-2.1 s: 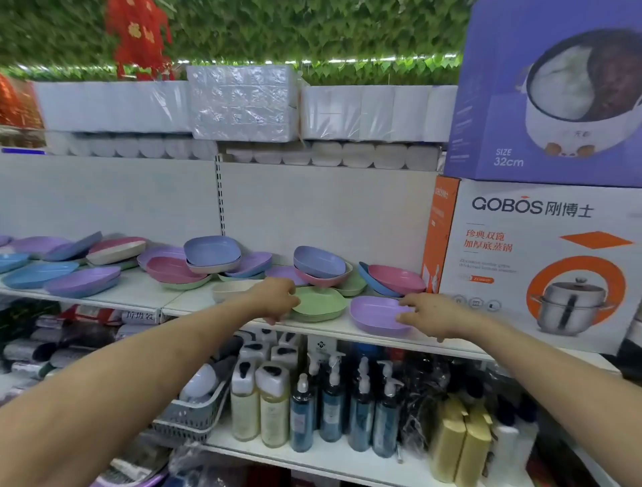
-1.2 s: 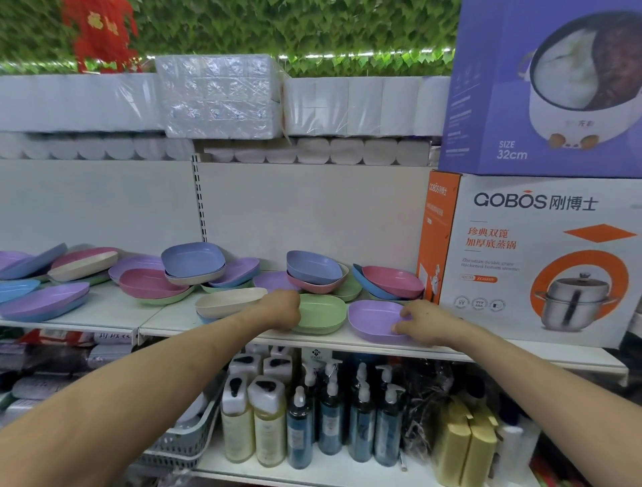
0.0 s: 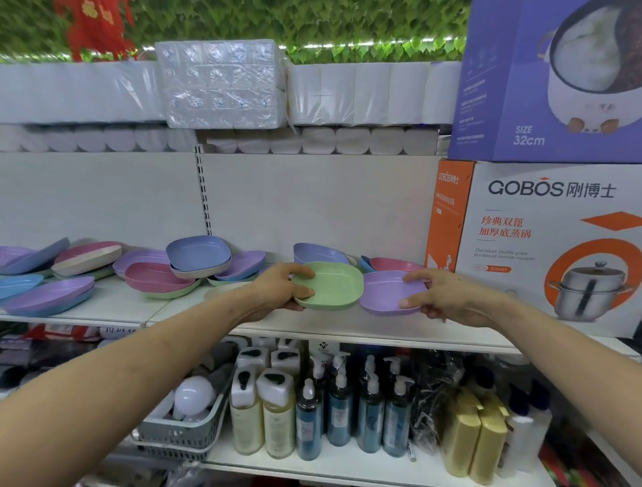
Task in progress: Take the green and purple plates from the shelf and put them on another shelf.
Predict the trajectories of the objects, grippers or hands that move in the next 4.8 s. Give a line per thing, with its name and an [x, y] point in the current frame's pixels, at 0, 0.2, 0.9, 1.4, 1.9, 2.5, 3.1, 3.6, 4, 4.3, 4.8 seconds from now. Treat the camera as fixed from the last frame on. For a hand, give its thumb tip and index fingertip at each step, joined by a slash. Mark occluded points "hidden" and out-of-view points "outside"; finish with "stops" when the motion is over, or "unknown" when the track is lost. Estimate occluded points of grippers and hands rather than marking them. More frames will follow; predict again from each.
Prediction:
green plastic plate: [328, 285] [295, 269] [68, 311] outside hidden hidden hidden hidden hidden hidden hidden
purple plastic plate: [391, 291] [373, 276] [192, 272] [16, 403] outside outside outside outside outside outside outside
left hand: [311, 294]/[313, 279] [280, 279]/[282, 262] [52, 335]/[50, 304] outside unknown
right hand: [402, 308]/[403, 282] [384, 292]/[384, 268] [202, 288]/[206, 262] [49, 425]/[46, 372] outside outside outside outside outside outside outside

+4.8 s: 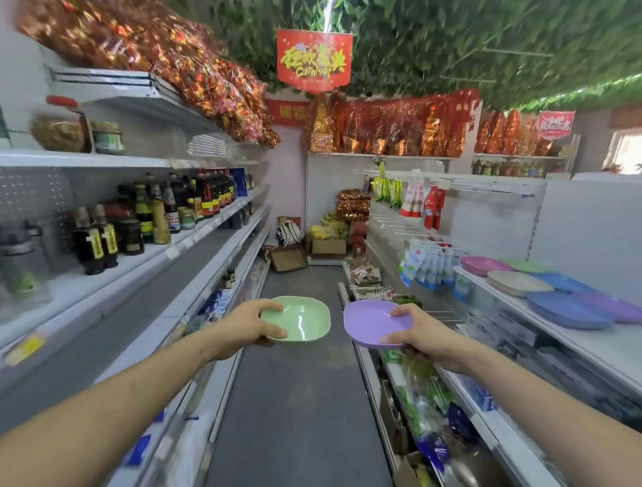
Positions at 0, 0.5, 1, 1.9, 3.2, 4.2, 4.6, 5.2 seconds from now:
green plastic plate: [296, 319] [312, 284] [338, 258] [378, 238] [488, 251] [511, 251] [525, 263] [531, 274]
purple plastic plate: [378, 323] [367, 280] [384, 256] [404, 226] [516, 244] [539, 249] [557, 247] [573, 252]
left hand: [288, 336]/[285, 309] [306, 294]/[305, 279] [334, 264]/[331, 253] [372, 241]/[374, 233] [470, 246]/[480, 241] [495, 246]/[504, 241] [510, 252]/[524, 248] [510, 268]/[525, 263]
right hand: [385, 340]/[392, 316] [370, 293]/[380, 278] [386, 266]/[393, 255] [406, 235]/[417, 228] [524, 259]/[549, 254] [549, 266]/[570, 258] [567, 265]/[589, 257] [581, 270]/[609, 264]

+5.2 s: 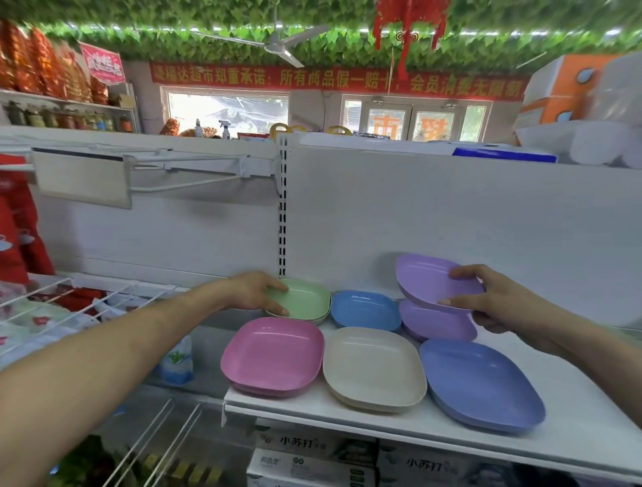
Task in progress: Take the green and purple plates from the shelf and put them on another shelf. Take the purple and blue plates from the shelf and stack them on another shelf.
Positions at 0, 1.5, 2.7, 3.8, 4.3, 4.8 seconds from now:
purple plastic plate: [437, 282] [435, 318] hidden [429, 319] stops
purple plastic plate: [587, 332] [587, 332] [587, 332] [579, 329] [595, 309] [552, 324]
left hand: [288, 314]/[285, 288] [298, 272]/[288, 262] [570, 325]/[544, 313] [556, 305]/[563, 309] [590, 328]/[574, 294] [542, 346]/[533, 317]
right hand: [444, 302]/[450, 277] [439, 334]/[444, 309] outside outside outside outside

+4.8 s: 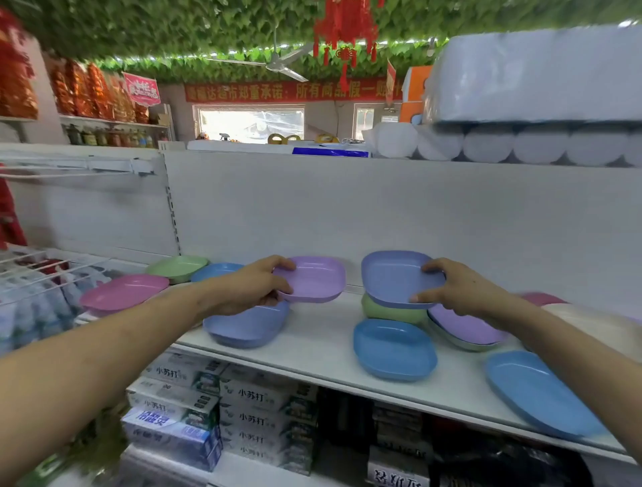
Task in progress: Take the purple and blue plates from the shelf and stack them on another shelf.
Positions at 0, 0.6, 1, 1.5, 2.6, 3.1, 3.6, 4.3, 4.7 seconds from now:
purple plastic plate: [311, 278] [145, 272] [125, 270] [147, 256] [222, 240] [263, 262] [276, 280] stops
large periwinkle blue plate: [402, 278] [257, 274] [257, 281] [272, 278] [255, 315] stops
left hand: [289, 291]/[297, 272] [124, 283]/[135, 266] [109, 279]/[122, 261] [132, 264]/[144, 249] [209, 247]/[220, 234] [248, 267]/[259, 251] [264, 289]/[274, 267] [272, 268]/[278, 254] [325, 267]/[328, 260]
right hand: [413, 297]/[422, 270] [254, 291]/[278, 268] [252, 298]/[276, 278] [267, 296]/[290, 276] [245, 331]/[277, 301] [254, 301]/[283, 289] [298, 288]/[320, 281] [400, 274]/[408, 283] [450, 289]/[449, 293]

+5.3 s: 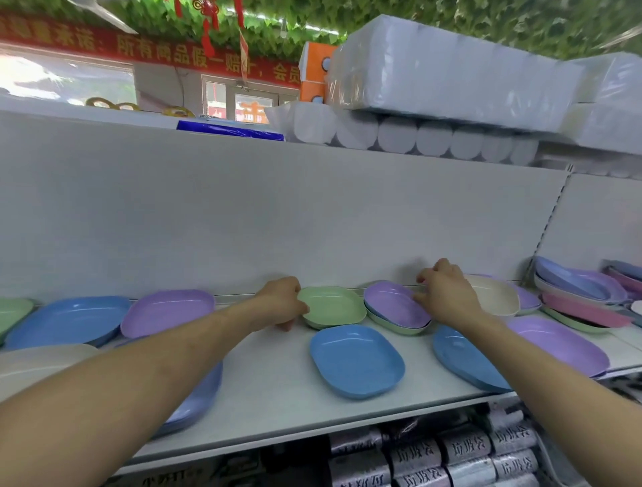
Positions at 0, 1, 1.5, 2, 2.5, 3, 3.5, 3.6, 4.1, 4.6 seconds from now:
green plastic plate: [331, 306] [305, 295] [276, 281] [186, 277] outside outside outside outside outside outside
purple plastic plate: [395, 304] [395, 300] [395, 265] [298, 251] [142, 280] [26, 290] outside outside outside [37, 311]
left hand: [304, 308]/[300, 295] [266, 291]/[280, 271] [225, 283]/[257, 281] [170, 283]/[170, 266] outside outside outside outside outside outside
right hand: [418, 295]/[423, 285] [427, 276]/[417, 278] [435, 270]/[419, 261] [310, 267]/[318, 245] [168, 300]/[190, 257] [72, 313]/[109, 261] [60, 343]/[96, 284] [57, 351]/[94, 292] [50, 349]/[93, 292] [92, 338]/[125, 286]

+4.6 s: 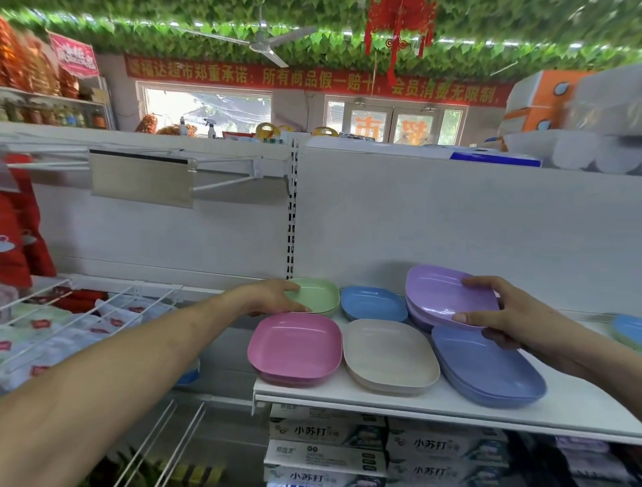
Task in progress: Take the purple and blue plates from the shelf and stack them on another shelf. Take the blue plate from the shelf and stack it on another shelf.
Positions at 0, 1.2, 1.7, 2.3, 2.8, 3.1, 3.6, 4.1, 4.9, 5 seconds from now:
purple plastic plate: [450, 295] [443, 306] stops
sky blue plastic plate: outside outside outside outside outside outside [618, 352] [580, 298] [408, 290] [387, 292]
sky blue plastic plate: [629, 329] [629, 329] [629, 329] [629, 329] [629, 329] [629, 329] [637, 342] [641, 306] [476, 288] [459, 287]
left hand: [310, 310]/[298, 286] [286, 266]/[279, 262] [321, 266]/[311, 258] [485, 283]/[471, 276] [594, 325]/[584, 329] [611, 362]/[603, 351] [549, 324]/[561, 325] [515, 295]/[536, 289] [378, 305]/[357, 273] [361, 306]/[339, 273]
right hand: [459, 320]/[461, 284] [451, 322]/[444, 295] [477, 301]/[470, 279] outside outside outside outside outside [519, 311]/[521, 282] [501, 309]/[503, 279]

